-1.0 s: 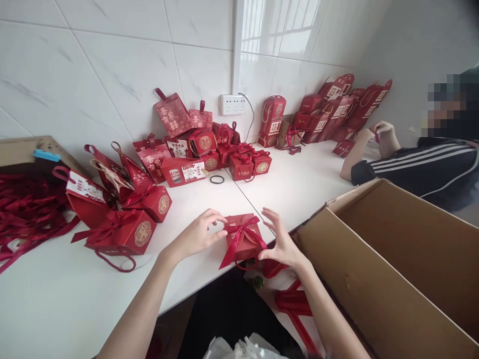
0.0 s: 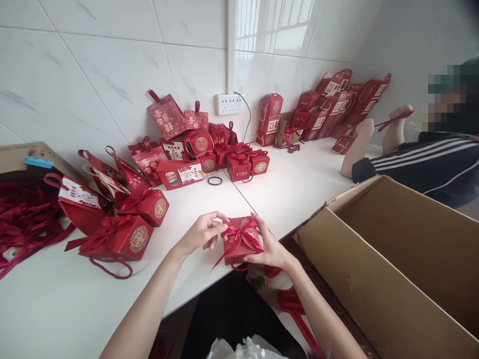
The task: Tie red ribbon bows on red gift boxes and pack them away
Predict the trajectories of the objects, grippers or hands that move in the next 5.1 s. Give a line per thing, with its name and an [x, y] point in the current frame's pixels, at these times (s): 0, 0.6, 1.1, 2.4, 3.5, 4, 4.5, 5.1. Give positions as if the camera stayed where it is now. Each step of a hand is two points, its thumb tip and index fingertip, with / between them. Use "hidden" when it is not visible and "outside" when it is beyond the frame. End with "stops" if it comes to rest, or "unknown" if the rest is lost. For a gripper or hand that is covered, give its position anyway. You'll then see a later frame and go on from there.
red gift box with ribbon bow: [242, 242] [241, 242] [242, 241] [404, 268] hidden [336, 223] stops
red gift box with gold emblem and bow: [259, 162] [259, 162] [259, 162] [259, 162] [259, 162] [259, 162] [259, 162] [246, 189]
left hand: [228, 225]/[228, 225] [227, 224]/[224, 225] [228, 224]/[217, 238] [293, 217]/[288, 219] [349, 251]/[350, 237] unknown
right hand: [244, 261]/[251, 213] [243, 260]/[251, 212] [243, 259]/[251, 213] [452, 271]/[396, 250] unknown

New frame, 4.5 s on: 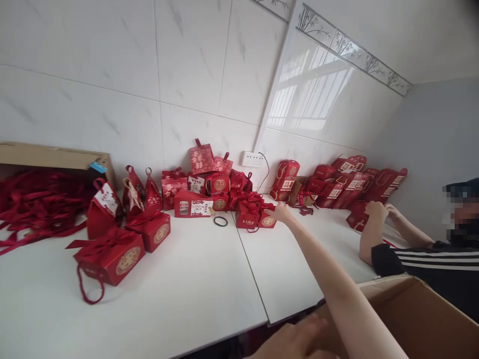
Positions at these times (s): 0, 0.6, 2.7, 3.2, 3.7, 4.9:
red gift box with gold emblem and bow: [267, 216] [251, 240] outside outside [399, 356] hidden
red gift box with cord handles: [248, 215] [248, 215] [248, 215] [248, 215] [248, 215] [200, 298]
red satin ribbon: [249, 203] [249, 203] [249, 203] [249, 203] [249, 203] [188, 293]
right hand: [264, 209]/[275, 205] [262, 251]/[265, 214] outside outside unknown

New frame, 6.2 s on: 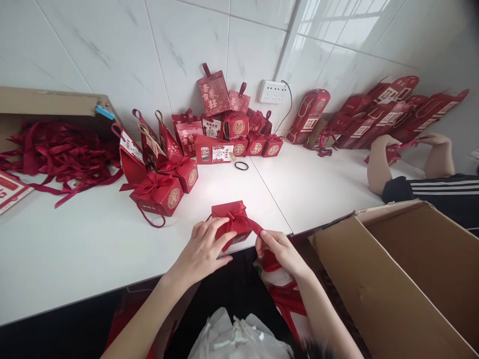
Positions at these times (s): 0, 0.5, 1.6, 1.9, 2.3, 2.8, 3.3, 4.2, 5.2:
red satin ribbon: [237, 218] [232, 217] [232, 208] [222, 206] [229, 210] [244, 198] [246, 198] [243, 202] [232, 154]
left hand: [227, 248]/[233, 234] [160, 182]/[165, 183] [233, 222]/[226, 217] [219, 211]/[217, 213] [220, 206]/[222, 207] [226, 210]/[232, 211] [191, 178]/[194, 169] [160, 173]/[163, 168] [218, 147]/[232, 133]
right hand: [259, 230]/[257, 253] [305, 193]/[301, 204] [236, 203]/[227, 206] [227, 209]/[226, 212] [237, 206]/[239, 207] [289, 171]/[284, 182] [301, 156]/[290, 161] [292, 171]/[281, 169] [235, 156]/[227, 156]

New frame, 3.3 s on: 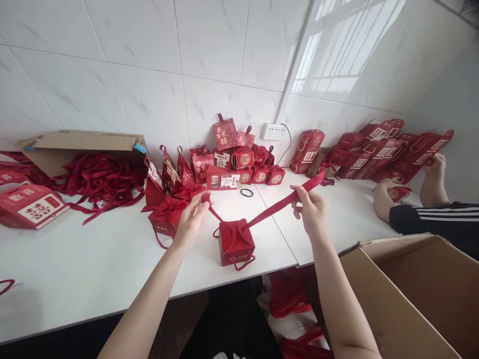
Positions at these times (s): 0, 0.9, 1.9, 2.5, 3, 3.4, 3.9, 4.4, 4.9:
red satin ribbon: [251, 222] [248, 226] [240, 184] [241, 179] [237, 190] [241, 193] [241, 198] [248, 198] [236, 227]
left hand: [205, 202]/[208, 195] [182, 197]/[184, 193] [229, 179]/[240, 169] [249, 191]/[250, 187] [239, 176]/[240, 178] [248, 190]/[250, 192] [244, 194]/[251, 197] [236, 199]/[241, 198] [184, 227]/[182, 228]
right hand: [298, 187]/[290, 190] [292, 199]/[283, 197] [242, 186]/[236, 185] [243, 178]/[242, 177] [246, 195]/[247, 186] [246, 198]/[244, 189] [243, 199]/[239, 192] [257, 187]/[260, 182] [293, 214]/[301, 207]

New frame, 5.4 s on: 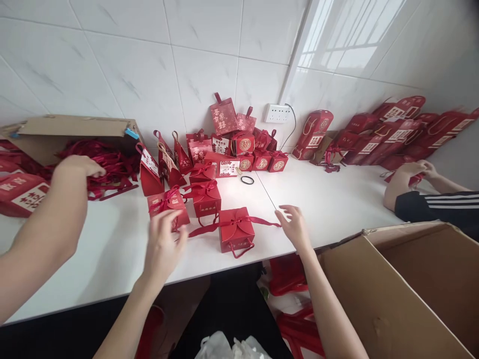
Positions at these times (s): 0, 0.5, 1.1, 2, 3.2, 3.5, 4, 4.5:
left hand: [187, 226]/[186, 213] [223, 222]/[216, 235] [219, 224]/[212, 235] [226, 222]/[224, 228] [234, 211]/[235, 213] [236, 226]/[236, 227] [232, 216]/[237, 228] [227, 217]/[224, 233]
right hand: [275, 212]/[275, 209] [250, 214]/[257, 226] [252, 220]/[261, 230] [239, 216]/[238, 222] [236, 219]/[245, 216] [238, 219]/[243, 218] [243, 219]/[243, 220] [248, 223]/[245, 227]

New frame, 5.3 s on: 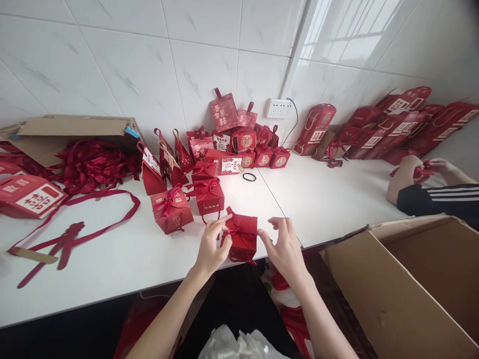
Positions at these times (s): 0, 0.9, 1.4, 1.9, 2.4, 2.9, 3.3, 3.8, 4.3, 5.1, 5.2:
left hand: [227, 235]/[227, 239] [224, 230]/[220, 243] [230, 231]/[228, 230] [241, 232]/[243, 233] [241, 231]/[244, 233] [241, 232]/[243, 234] [242, 232]/[244, 231] [231, 229]/[224, 236] [229, 231]/[223, 235] [231, 208]/[232, 202] [232, 211]/[235, 209]
right hand: [260, 230]/[264, 229] [256, 231]/[263, 241] [264, 207]/[263, 215] [231, 213]/[234, 217] [256, 205]/[259, 224] [251, 210]/[253, 216] [267, 214]/[271, 226] [256, 234]/[265, 246] [262, 232]/[272, 244] [282, 242]/[270, 257] [272, 247]/[265, 264]

